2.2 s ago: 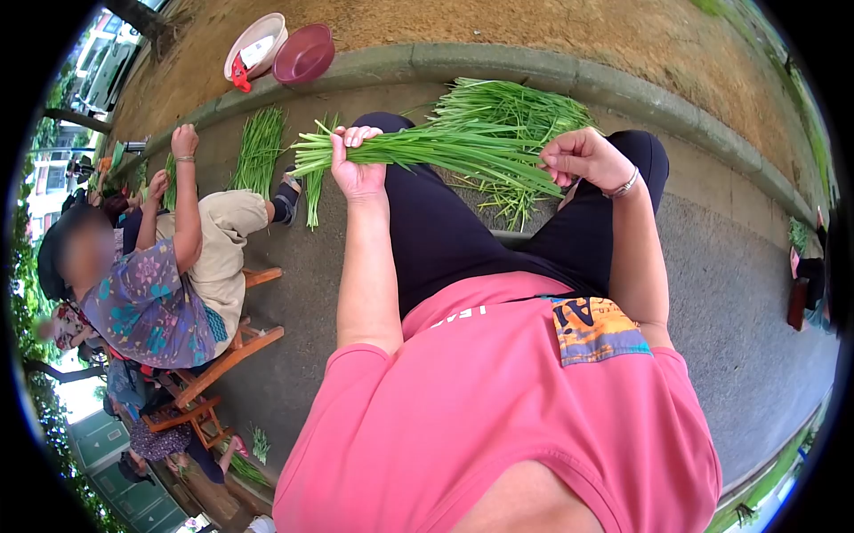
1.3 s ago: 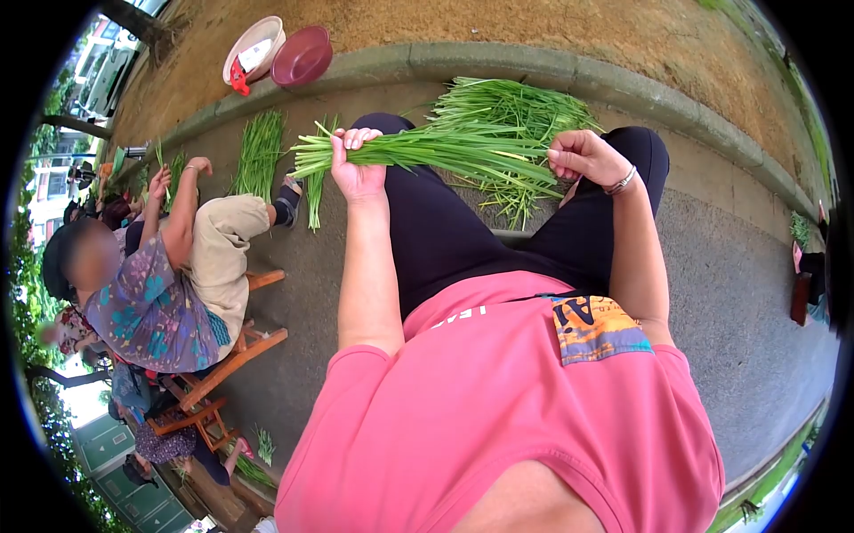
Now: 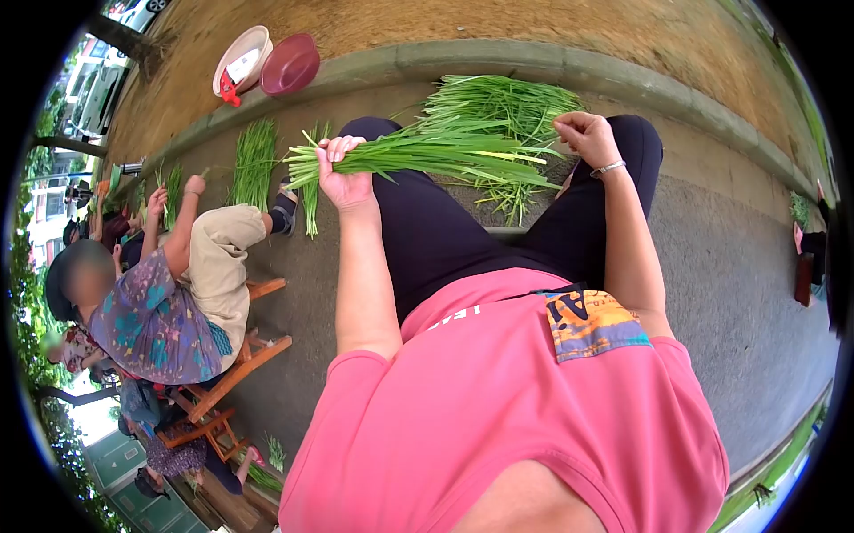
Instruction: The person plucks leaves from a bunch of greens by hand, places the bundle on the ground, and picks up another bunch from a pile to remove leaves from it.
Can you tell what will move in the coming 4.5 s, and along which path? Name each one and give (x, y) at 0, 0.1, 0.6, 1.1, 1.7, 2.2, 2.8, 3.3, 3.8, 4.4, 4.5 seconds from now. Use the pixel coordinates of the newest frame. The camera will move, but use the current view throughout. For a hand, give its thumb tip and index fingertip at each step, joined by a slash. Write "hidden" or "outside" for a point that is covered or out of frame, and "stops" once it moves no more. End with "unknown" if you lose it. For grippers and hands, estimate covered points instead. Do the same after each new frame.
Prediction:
bunch of long green chives: (419, 153) (418, 153) (423, 151) (414, 152) (408, 147) (405, 149) (397, 153) (389, 156) (385, 159) (386, 165) (385, 166)
left hand: (316, 146)/(321, 147) (317, 146)/(322, 147) (319, 146)/(325, 146) (321, 144)/(326, 146) (318, 146)/(325, 143) (316, 145)/(324, 144) (316, 145)/(324, 142) (322, 143)/(328, 138) (330, 142)/(333, 136) (340, 142)/(343, 133) (338, 143)/(342, 132)
right hand: (555, 125)/(555, 125) (550, 134)/(550, 134) (570, 119)/(562, 128) (550, 123)/(543, 130) (525, 148)/(516, 143) (492, 151)/(489, 142) (467, 156)/(469, 147) (448, 160)/(448, 154) (438, 158)/(438, 155) (426, 160)/(430, 158) (425, 161)/(429, 159)

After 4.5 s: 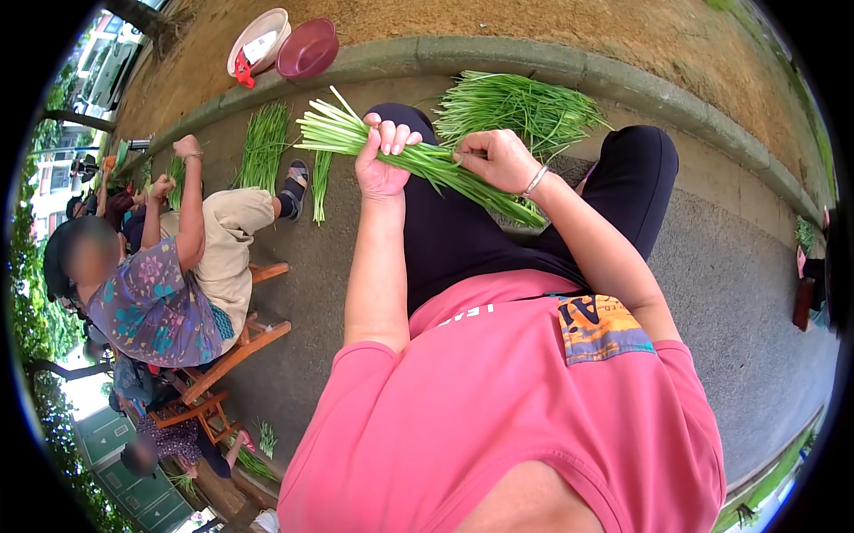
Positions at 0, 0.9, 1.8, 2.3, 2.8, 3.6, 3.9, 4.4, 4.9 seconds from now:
bunch of long green chives: (420, 160) (418, 157) (445, 180) (451, 164) (456, 134) (454, 143) stops
left hand: (373, 131)/(378, 120) (371, 126)/(375, 119) (353, 148)/(358, 143) (352, 142)/(356, 138) (344, 125)/(348, 122) (343, 132)/(351, 125) stops
right hand: (462, 159)/(465, 157) (457, 144)/(463, 152) (554, 149)/(553, 142) (571, 137)/(564, 132) (597, 149)/(589, 143) (578, 184)/(565, 174) (557, 182)/(550, 178) (533, 176)/(528, 165) (538, 158)/(538, 157)

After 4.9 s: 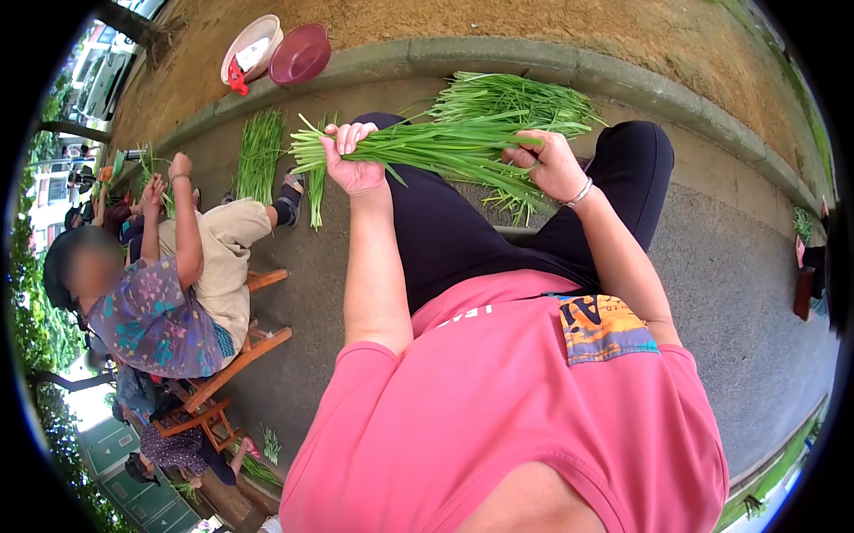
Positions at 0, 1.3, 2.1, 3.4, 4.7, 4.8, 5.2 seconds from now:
bunch of long green chives: (422, 145) (414, 144) (401, 146) (402, 162) (406, 156) (407, 153) (412, 129)
right hand: (507, 153)/(508, 152) (557, 110)/(552, 105) (492, 141)/(491, 137) (472, 177)/(480, 182) (529, 133)/(524, 134) (534, 138)/(530, 135) (539, 141)/(539, 133)

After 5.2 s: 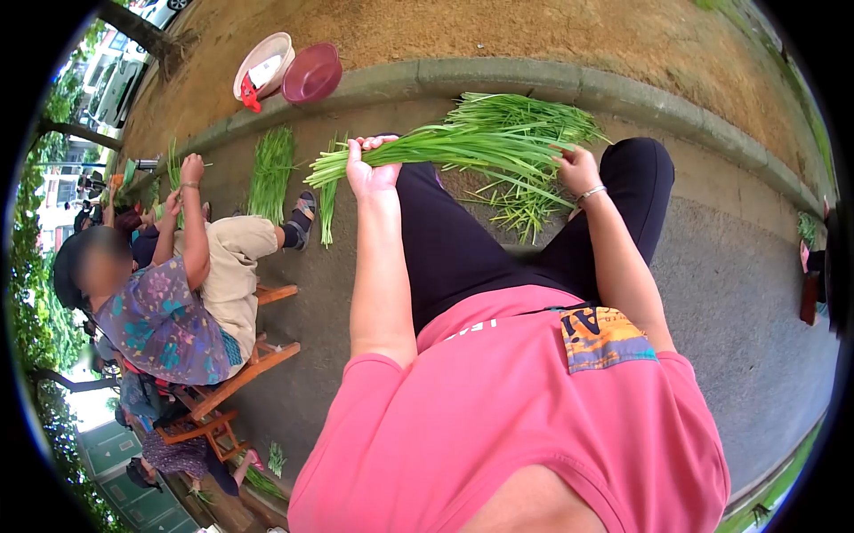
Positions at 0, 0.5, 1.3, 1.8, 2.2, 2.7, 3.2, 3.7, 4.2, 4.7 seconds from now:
right hand: (553, 156)/(552, 148) (544, 144)/(543, 143) (528, 155)/(530, 152) (524, 155)/(526, 152) (528, 139)/(530, 141) (541, 166)/(540, 167) (528, 199)/(523, 194) (541, 138)/(533, 133) (547, 138)/(533, 133) (534, 152)/(523, 146)

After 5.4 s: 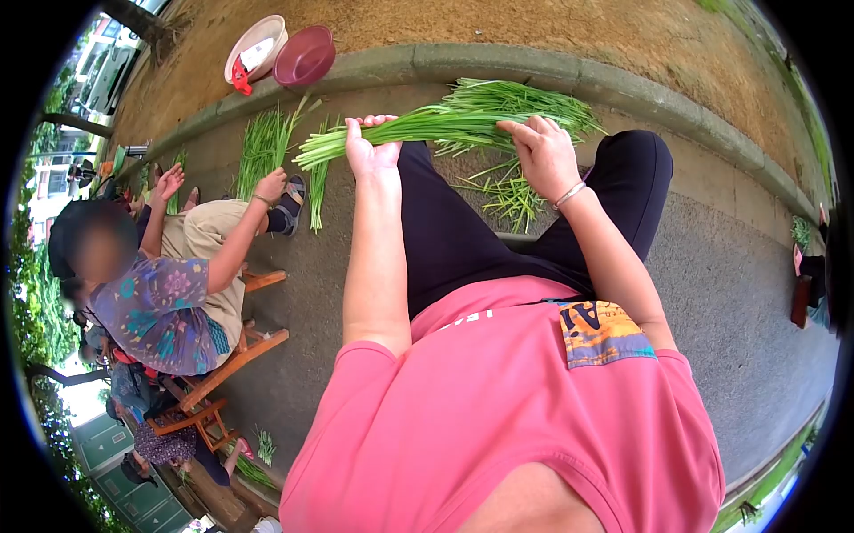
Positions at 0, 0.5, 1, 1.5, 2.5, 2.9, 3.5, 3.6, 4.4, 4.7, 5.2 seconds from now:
bunch of long green chives: (420, 125) (422, 131) (419, 134) (414, 138) (409, 156) (407, 149) (426, 139) (429, 132) (443, 108) (441, 108) (436, 110)
right hand: (519, 139)/(503, 127) (526, 137)/(508, 136) (500, 149)/(502, 142) (488, 153)/(490, 148) (492, 182)/(495, 187) (495, 159)/(503, 170) (563, 122)/(558, 122) (567, 132)/(564, 130) (565, 135)/(558, 134) (598, 112)/(596, 106) (541, 118)/(544, 110)

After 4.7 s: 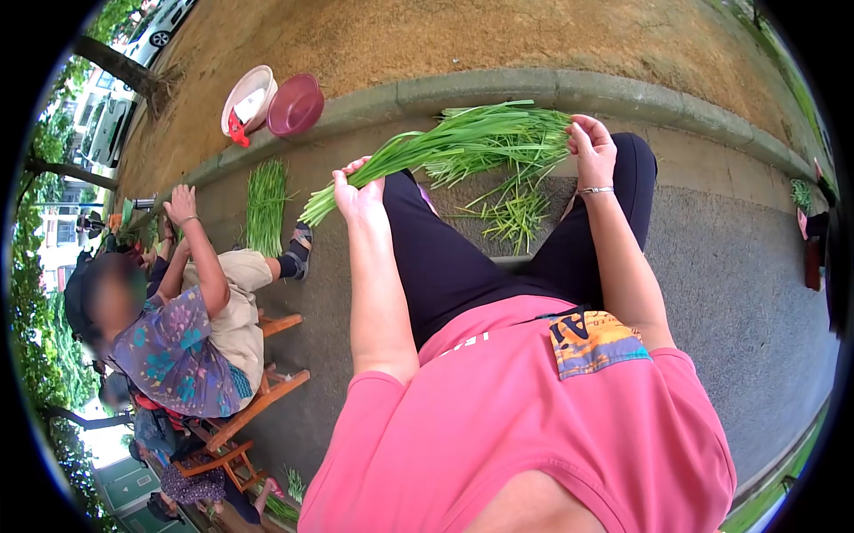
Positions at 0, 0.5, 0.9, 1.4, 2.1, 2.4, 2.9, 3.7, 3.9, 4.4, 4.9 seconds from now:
bunch of long green chives: (422, 147) (418, 149) (417, 149) (414, 151) (405, 157) (406, 160) (402, 167) (394, 170) (398, 163) stops
left hand: (331, 174)/(344, 173) (330, 172)/(344, 171) (331, 171)/(345, 169) (328, 170)/(343, 168) (321, 175)/(335, 174) (323, 174)/(338, 173) (319, 179)/(336, 182) (316, 185)/(331, 189) (312, 188)/(327, 189) stops
right hand: (570, 125)/(568, 119) (514, 143)/(516, 134) (506, 138)/(509, 133) (506, 136)/(508, 132) (492, 152)/(494, 147) (491, 172)/(492, 168) (473, 183)/(481, 184) (503, 184)/(498, 190) (502, 221)/(496, 221) (503, 216)/(497, 218) (510, 139)/(511, 130)

